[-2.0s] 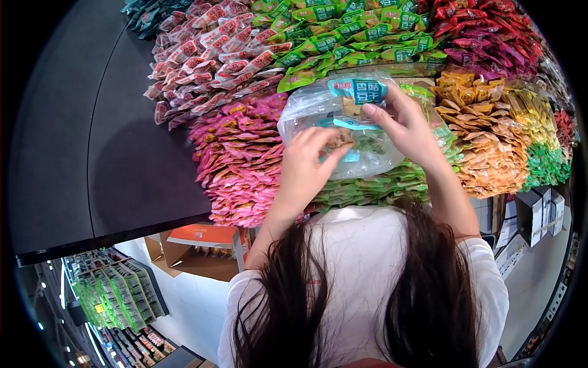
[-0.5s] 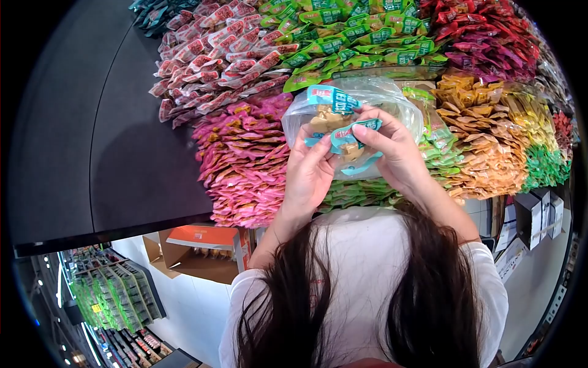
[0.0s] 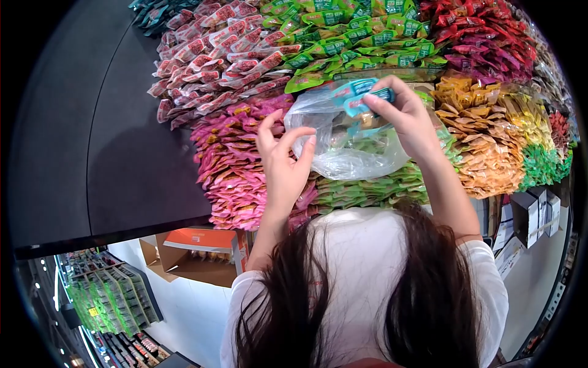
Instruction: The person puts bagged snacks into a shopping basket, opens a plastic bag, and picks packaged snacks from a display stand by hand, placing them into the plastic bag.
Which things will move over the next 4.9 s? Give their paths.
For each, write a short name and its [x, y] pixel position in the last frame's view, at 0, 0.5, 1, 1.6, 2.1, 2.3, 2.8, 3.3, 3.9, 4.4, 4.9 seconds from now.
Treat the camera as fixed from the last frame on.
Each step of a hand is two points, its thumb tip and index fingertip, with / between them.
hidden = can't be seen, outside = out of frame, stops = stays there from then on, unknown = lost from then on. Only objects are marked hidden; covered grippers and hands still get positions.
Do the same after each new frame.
teal dried tofu packet: [356, 99] [345, 125] [337, 127] [337, 127] [337, 127] [337, 127] [337, 127] hidden hidden hidden hidden
teal dried tofu packet: [372, 112] [357, 120] [354, 124] [345, 133] [345, 131] [345, 131] [375, 122] [348, 122] [348, 125] [340, 126] [340, 126]
left hand: [310, 140]/[307, 129] [326, 161]/[309, 118] [319, 145]/[300, 126] [332, 164]/[332, 149] [335, 166]/[337, 148] [335, 166]/[337, 149] [309, 148]/[308, 132] [303, 145]/[300, 99] [271, 125]/[261, 95] [277, 123]/[275, 109] [278, 125]/[272, 110]
right hand: [367, 98]/[369, 96] [348, 109]/[356, 103] [355, 115]/[362, 108] [343, 104]/[351, 109] [343, 99]/[351, 105] [340, 99]/[347, 103] [367, 110]/[367, 100] [348, 113]/[346, 88] [346, 119]/[331, 87] outside outside

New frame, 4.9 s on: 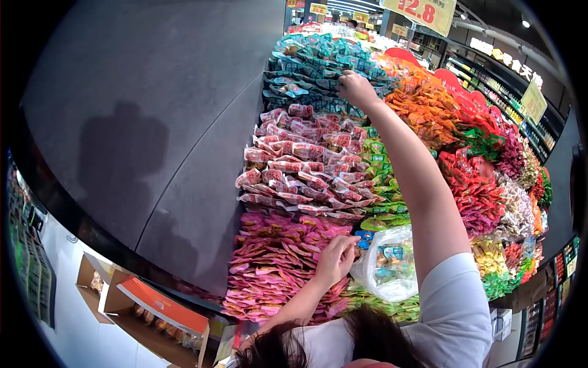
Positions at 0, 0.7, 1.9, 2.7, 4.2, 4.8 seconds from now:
teal dried tofu packet: hidden hidden [379, 272] [383, 310] [410, 259] [427, 282]
teal dried tofu packet: hidden hidden hidden [393, 311] [365, 269] [374, 268]
teal dried tofu packet: hidden hidden [370, 300] [373, 331] [361, 299] [367, 297]
left hand: [353, 248]/[358, 237] [350, 248]/[356, 238] [374, 291]/[368, 258] [374, 308]/[382, 297] [358, 288]/[356, 275] [367, 288]/[361, 265]
right hand: [337, 88]/[340, 85] [338, 86]/[342, 83] [388, 275]/[384, 274] [402, 304]/[395, 292] [418, 265]/[415, 250] [436, 273]/[427, 259]

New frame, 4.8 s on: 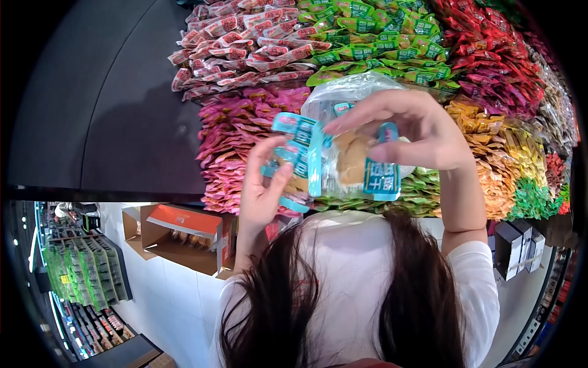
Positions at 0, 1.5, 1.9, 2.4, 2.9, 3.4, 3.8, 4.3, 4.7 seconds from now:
teal dried tofu packet: [356, 161] [344, 129] [361, 124] [356, 125] [351, 125] [345, 125] [345, 125] hidden hidden
teal dried tofu packet: [296, 136] [312, 148] [276, 132] [303, 132] [334, 117] [364, 132] [357, 118] [353, 107] [353, 107]
teal dried tofu packet: [288, 179] [321, 196] [298, 194] [305, 204] [304, 215] [298, 214] [288, 219] [292, 172] [340, 150]
left hand: [286, 165]/[273, 134] [303, 160]/[313, 154] [272, 148]/[273, 130] [299, 156]/[280, 127] [303, 177]/[279, 145] [305, 199]/[286, 182] [295, 209]/[279, 185] [271, 156]/[256, 137] [319, 146]/[299, 121]
right hand: [378, 147]/[348, 116] [351, 112]/[348, 98] [359, 121]/[361, 104] [335, 122]/[332, 112] [343, 119]/[338, 112] [376, 129]/[375, 115] [366, 116]/[369, 96] [366, 104]/[368, 89] [353, 139]/[350, 143]

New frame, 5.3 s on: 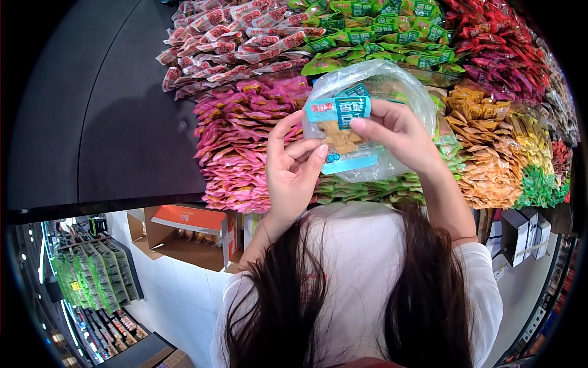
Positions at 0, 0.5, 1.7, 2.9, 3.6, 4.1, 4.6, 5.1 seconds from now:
clear plastic bag: [372, 118] [372, 118] [363, 100] [360, 108] stops
teal dried tofu packet: [341, 134] [369, 128] [371, 101] hidden hidden hidden hidden hidden
teal dried tofu packet: hidden hidden hidden hidden outside [284, 7] [328, 171] [403, 183]
left hand: [325, 149]/[297, 114] [325, 141]/[326, 113] [311, 129]/[303, 82] [315, 165]/[292, 119] [314, 162]/[293, 121] [258, 153]/[263, 121] [305, 193]/[323, 149] [398, 214]/[397, 173]
right hand: [355, 120]/[345, 120] [370, 113]/[371, 114] [391, 90]/[373, 63] outside unknown

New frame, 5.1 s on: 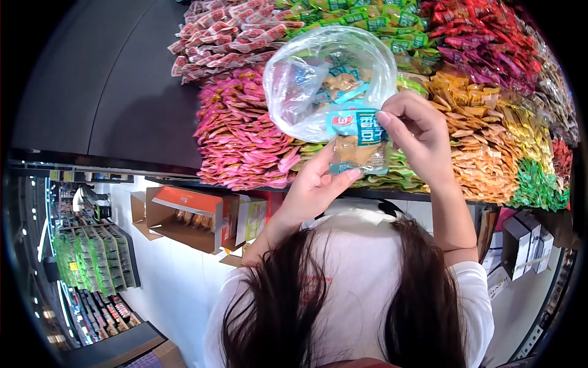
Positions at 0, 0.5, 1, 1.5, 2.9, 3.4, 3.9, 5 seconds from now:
clear plastic bag: [329, 83] [329, 83] [329, 83] [329, 83] [342, 100] [382, 81] [444, 103] [443, 112]
teal dried tofu packet: [358, 142] [403, 145] [406, 139] [374, 60] [337, 91] hidden hidden hidden
left hand: [353, 170]/[354, 134] [401, 167]/[402, 145] [377, 156]/[383, 138] [283, 139]/[281, 110] [314, 119]/[306, 85] [341, 98]/[336, 48] [417, 113]/[417, 79] [400, 102]/[409, 91]
right hand: [380, 118]/[383, 121] [425, 126]/[423, 129] [424, 130]/[419, 110] [373, 72]/[382, 59] [379, 95]/[384, 73] [430, 69]/[417, 39] [489, 102]/[483, 80] [461, 125]/[454, 92]

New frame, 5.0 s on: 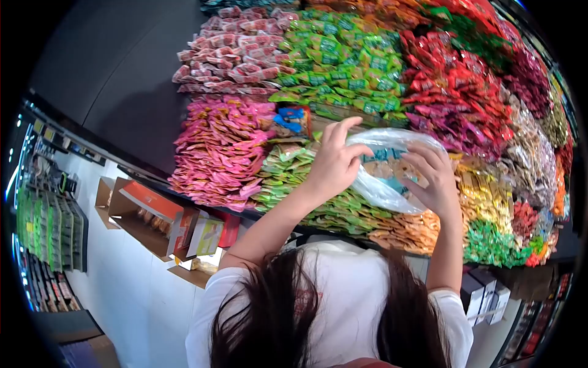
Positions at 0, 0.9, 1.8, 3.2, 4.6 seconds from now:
red snack packet: hidden hidden hidden outside [379, 142]
red snack packet: hidden hidden hidden outside [357, 105]
left hand: [355, 157]/[365, 149] [345, 154]/[348, 135] [343, 162]/[346, 147] [342, 163]/[344, 150] [358, 121]/[361, 113]
right hand: [408, 184]/[406, 155] [467, 81]/[466, 72] [479, 21]/[479, 15] [503, 10]/[507, 11] [396, 146]/[400, 130]

